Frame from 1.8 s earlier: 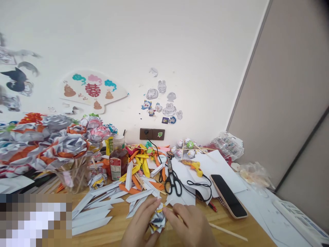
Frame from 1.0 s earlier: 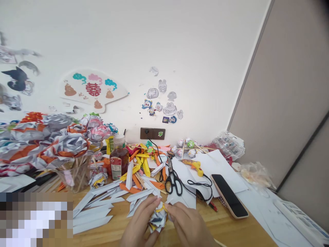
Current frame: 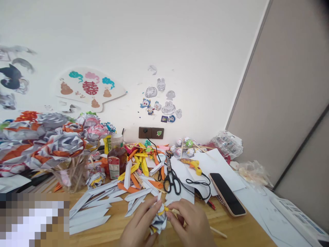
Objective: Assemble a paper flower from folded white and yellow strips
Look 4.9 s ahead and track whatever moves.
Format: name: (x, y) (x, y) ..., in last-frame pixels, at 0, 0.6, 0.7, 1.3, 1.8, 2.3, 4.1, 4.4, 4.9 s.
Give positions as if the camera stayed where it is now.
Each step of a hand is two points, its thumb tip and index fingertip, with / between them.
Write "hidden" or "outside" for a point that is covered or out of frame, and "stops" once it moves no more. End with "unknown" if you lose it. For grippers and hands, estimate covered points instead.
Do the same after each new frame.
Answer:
white and yellow paper flower: (159, 219) (160, 219) (159, 219) (158, 215) (159, 211) (161, 219) (162, 218) (160, 208) (159, 198)
thin wooden stick: (213, 229) (213, 231) (212, 227) (219, 233) (221, 223) (217, 221) (224, 231) (176, 199) (219, 233)
left hand: (146, 222)/(161, 203) (146, 222)/(161, 203) (146, 222)/(161, 203) (158, 225)/(157, 202) (154, 222)/(159, 196) (154, 225)/(163, 201) (157, 226)/(160, 209) (159, 218)/(158, 197) (155, 208)/(152, 187)
right hand: (169, 211)/(167, 212) (171, 212)/(166, 214) (172, 214)/(165, 212) (183, 199)/(177, 196) (181, 199)/(176, 201) (174, 207)/(169, 212) (178, 198)/(173, 193) (176, 198)/(172, 202) (178, 201)/(172, 201)

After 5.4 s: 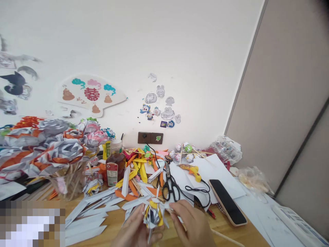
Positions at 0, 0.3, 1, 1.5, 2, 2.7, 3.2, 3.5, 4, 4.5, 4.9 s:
white and yellow paper flower: (153, 213) (160, 226) (161, 232) (161, 232) (162, 233) (162, 230) (163, 228) (164, 238) (163, 242) (162, 244) (163, 245)
thin wooden stick: (216, 233) (216, 232) (214, 235) (215, 233) (218, 236) (226, 242) (226, 238) (215, 228) (213, 227) (219, 233) (221, 237)
left hand: (144, 207)/(153, 203) (154, 213)/(157, 219) (158, 219)/(158, 230) (157, 219)/(162, 216) (157, 219)/(162, 215) (158, 216)/(159, 225) (157, 217)/(159, 200) (162, 221)/(163, 217) (162, 222)/(161, 225) (160, 221)/(160, 230) (161, 223)/(159, 232)
right hand: (175, 214)/(169, 208) (177, 214)/(169, 215) (170, 219)/(166, 225) (171, 225)/(164, 218) (170, 224)/(165, 217) (174, 219)/(165, 216) (179, 209)/(171, 210) (171, 221)/(164, 227) (169, 229)/(166, 234) (171, 230)/(171, 237) (173, 233)/(168, 235)

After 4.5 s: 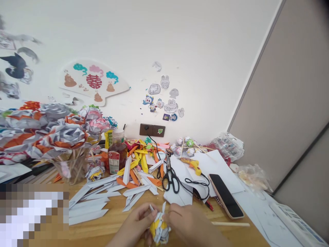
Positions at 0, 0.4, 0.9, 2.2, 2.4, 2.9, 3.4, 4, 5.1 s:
white and yellow paper flower: (160, 229) (161, 230) (161, 229) outside outside outside (161, 202) (160, 201) (159, 207)
thin wooden stick: (215, 224) (218, 227) (220, 219) (208, 216) (207, 215) (207, 214) (215, 215) (216, 229) (206, 213)
left hand: (159, 209)/(158, 217) (160, 210)/(157, 218) (161, 207)/(157, 217) (168, 224)/(158, 238) (168, 222)/(158, 236) (168, 222)/(156, 235) (156, 200)/(151, 209) (157, 203)/(154, 212) (155, 199)/(159, 202)
right hand: (169, 217)/(169, 223) (171, 220)/(166, 222) (174, 213)/(167, 208) (165, 238)/outside (167, 239)/outside (168, 235)/(156, 240) (177, 202)/(169, 197) (172, 203)/(163, 198) (170, 212)/(159, 214)

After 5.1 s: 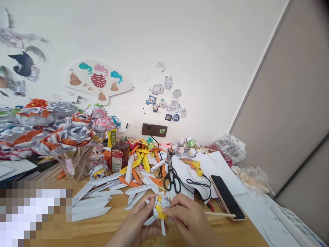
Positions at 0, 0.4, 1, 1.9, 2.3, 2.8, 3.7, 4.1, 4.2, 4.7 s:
white and yellow paper flower: (161, 207) (160, 208) (160, 209) (157, 196) (161, 199) (165, 206) (164, 206) (165, 208) stops
thin wooden stick: (209, 213) (206, 209) (210, 208) (175, 191) hidden hidden (216, 211) (215, 212) (216, 214) (221, 221)
left hand: (157, 198)/(162, 201) (156, 198)/(161, 207) (157, 198)/(159, 208) (149, 192)/(151, 183) (152, 198)/(152, 187) (155, 206)/(158, 187) (153, 202)/(156, 186) (154, 205)/(158, 188) (155, 207)/(158, 189) (155, 208)/(158, 190)
right hand: (172, 212)/(161, 214) (165, 210)/(171, 218) (167, 220)/(162, 218) (184, 199)/(176, 194) (175, 201)/(169, 200) (174, 198)/(180, 210) (180, 202)/(174, 200) (178, 204)/(173, 202) (178, 204)/(173, 205) (179, 204)/(174, 206)

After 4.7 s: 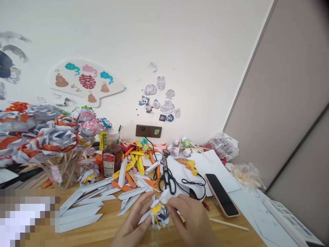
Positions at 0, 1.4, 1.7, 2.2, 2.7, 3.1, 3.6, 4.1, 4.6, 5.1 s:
white and yellow paper flower: (160, 213) (159, 212) (159, 211) (157, 217) (156, 222) (157, 223) (156, 223) (157, 222) (156, 213) (154, 205)
thin wooden stick: (214, 220) (213, 218) (213, 219) (213, 217) (211, 219) (211, 220) (209, 218) (212, 225) (215, 230) (212, 234)
left hand: (148, 211)/(152, 193) (148, 209)/(152, 192) (147, 207)/(151, 190) (149, 207)/(154, 196) (153, 210)/(157, 202) (153, 212)/(157, 203) (152, 211)/(157, 203) (151, 211)/(156, 204) (148, 204)/(153, 201) (145, 200)/(150, 190)
right hand: (172, 206)/(167, 208) (172, 210)/(164, 201) (175, 207)/(169, 198) (174, 212)/(166, 209) (167, 215)/(164, 216) (166, 216)/(163, 217) (166, 218)/(160, 213) (167, 219)/(161, 213) (173, 208)/(165, 203) (165, 219)/(157, 213)

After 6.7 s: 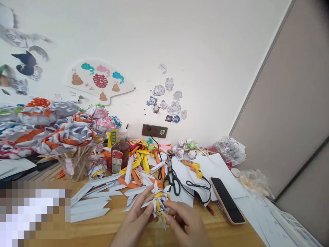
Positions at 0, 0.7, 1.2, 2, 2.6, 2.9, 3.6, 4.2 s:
thin wooden stick: hidden (216, 241) (216, 240) (174, 205) (178, 210) (178, 210) hidden hidden
left hand: (153, 199)/(155, 186) (156, 204)/(151, 188) (158, 199)/(151, 187) (156, 206)/(153, 191) (156, 207)/(151, 193) (155, 207)/(150, 194) (156, 211)/(152, 199) (155, 205)/(150, 193)
right hand: (167, 215)/(162, 206) (173, 210)/(167, 201) (173, 213)/(165, 204) (175, 206)/(170, 206) (176, 207)/(175, 211) (176, 207)/(176, 216) (174, 204)/(178, 218) (177, 202)/(179, 209)

